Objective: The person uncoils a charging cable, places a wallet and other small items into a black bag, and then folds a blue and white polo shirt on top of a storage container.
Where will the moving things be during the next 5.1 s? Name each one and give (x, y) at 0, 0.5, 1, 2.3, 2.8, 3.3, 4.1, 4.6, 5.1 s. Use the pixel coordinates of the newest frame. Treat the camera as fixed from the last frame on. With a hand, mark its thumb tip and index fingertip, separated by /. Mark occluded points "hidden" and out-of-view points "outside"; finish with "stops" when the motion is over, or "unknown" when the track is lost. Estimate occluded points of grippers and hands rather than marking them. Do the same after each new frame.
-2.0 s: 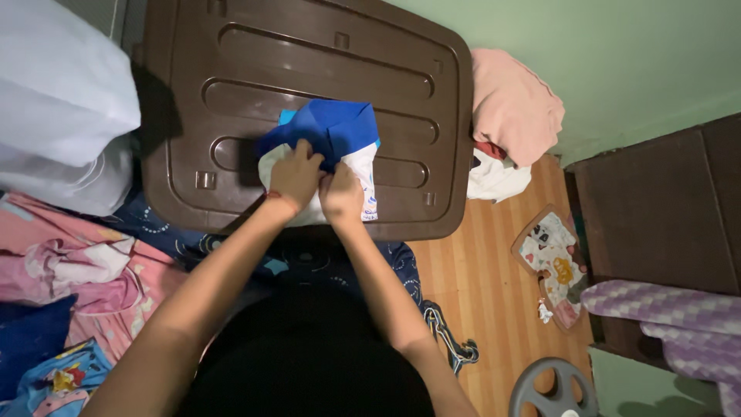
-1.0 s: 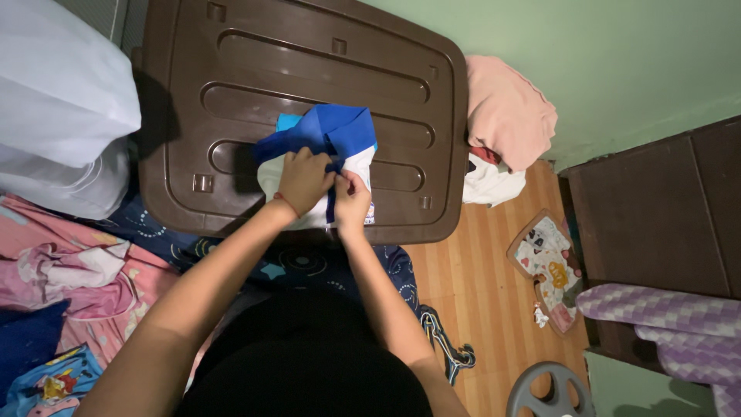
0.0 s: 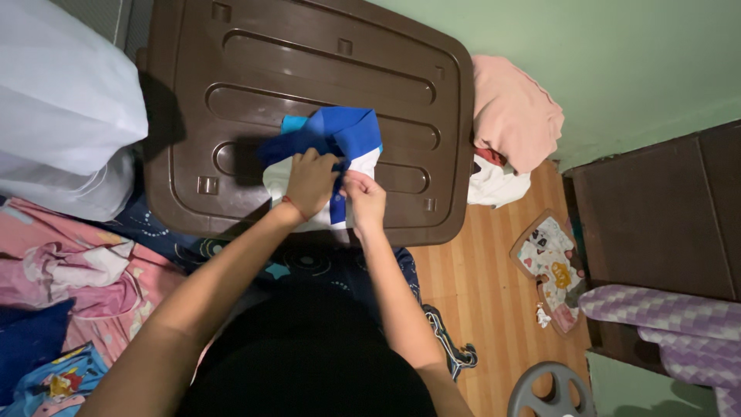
left hand: (337, 174)/(339, 165) (331, 165)/(328, 162) (326, 172)/(325, 162) (317, 160)/(296, 160) (299, 146)/(300, 140) (297, 145)/(295, 134) (271, 132)/(285, 129) (288, 168)/(284, 132) (299, 167)/(279, 127)
right hand: (348, 179)/(345, 174) (332, 181)/(340, 174) (330, 181)/(335, 176) (323, 150)/(339, 150) (362, 160)/(363, 158) (380, 131)/(389, 134) (383, 157)/(375, 162) (389, 147)/(387, 145) (370, 164)/(380, 146)

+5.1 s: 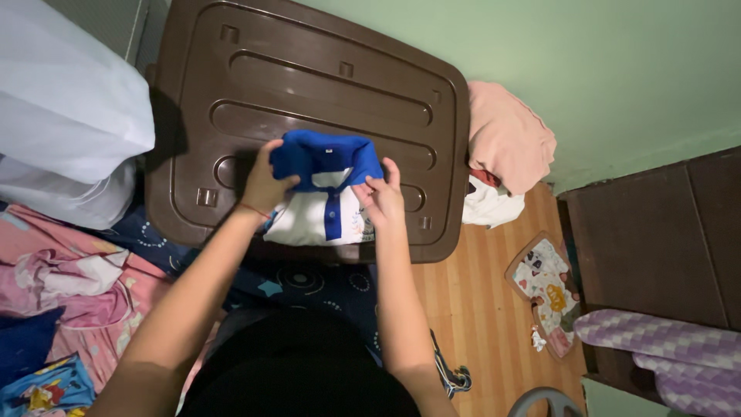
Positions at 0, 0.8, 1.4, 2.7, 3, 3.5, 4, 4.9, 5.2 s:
blue and white polo shirt: (323, 191) (321, 191) (322, 191) (245, 37) (244, 49) (242, 36) (209, 22) stops
left hand: (297, 181)/(280, 142) (287, 161)/(296, 157) (296, 163)/(291, 143) (247, 47)/(231, 4) (241, 48)/(226, 20) (238, 54)/(224, 23) (195, 209)/(165, 172) outside outside
right hand: (368, 181)/(378, 163) (361, 199)/(376, 172) (363, 184)/(366, 162) (249, 39)/(271, 5) (242, 40)/(260, 11) (246, 33)/(263, 3) (175, 189)/(183, 150) outside outside

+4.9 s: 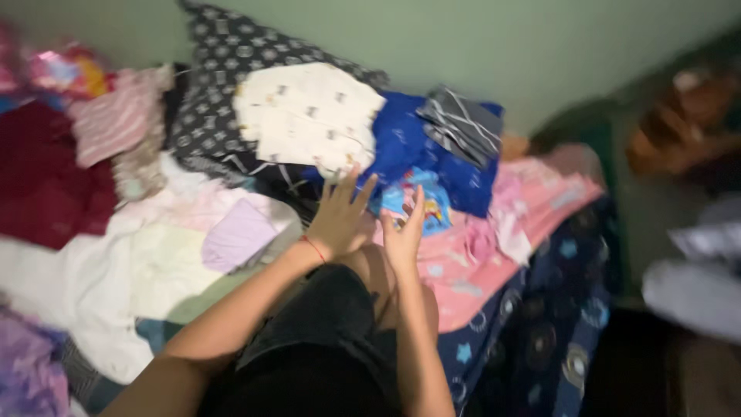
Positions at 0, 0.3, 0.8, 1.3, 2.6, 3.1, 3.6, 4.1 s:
blue and pink princess dress: (25, 371) (25, 371) (25, 371) (25, 371) outside (60, 228) (241, 139) (419, 260)
left hand: (374, 227)/(372, 174) (315, 212)/(303, 164) (187, 235)/(143, 200) (162, 211)/(117, 178) outside outside (128, 84)/(143, 66) (328, 138)/(348, 133)
right hand: (385, 208)/(423, 180) (337, 187)/(368, 153) (269, 200)/(283, 159) (188, 184)/(194, 153) (91, 269)/(78, 237) (110, 165)/(81, 144) (311, 158)/(317, 131) (602, 322)/(612, 312)

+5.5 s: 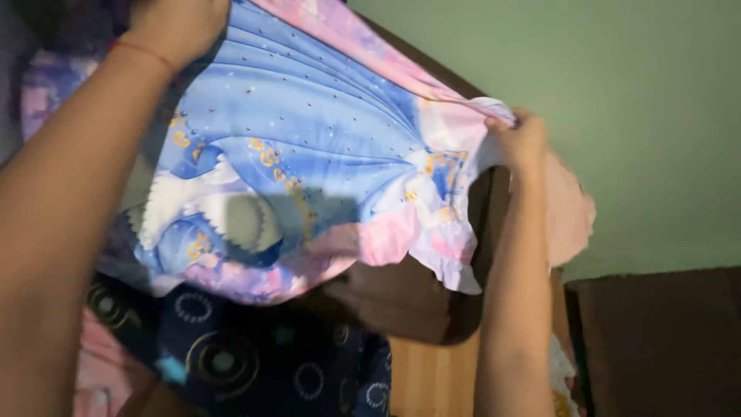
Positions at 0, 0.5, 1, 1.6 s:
blue and pink princess dress: (295, 156) (284, 152) (284, 152) (289, 137)
left hand: outside/(214, 5) (245, 237)/(242, 220) (200, 297)/(238, 269) (185, 247)/(190, 204)
right hand: (489, 123)/(501, 118) (395, 188)/(408, 170) (384, 231)/(416, 199) (379, 249)/(379, 237)

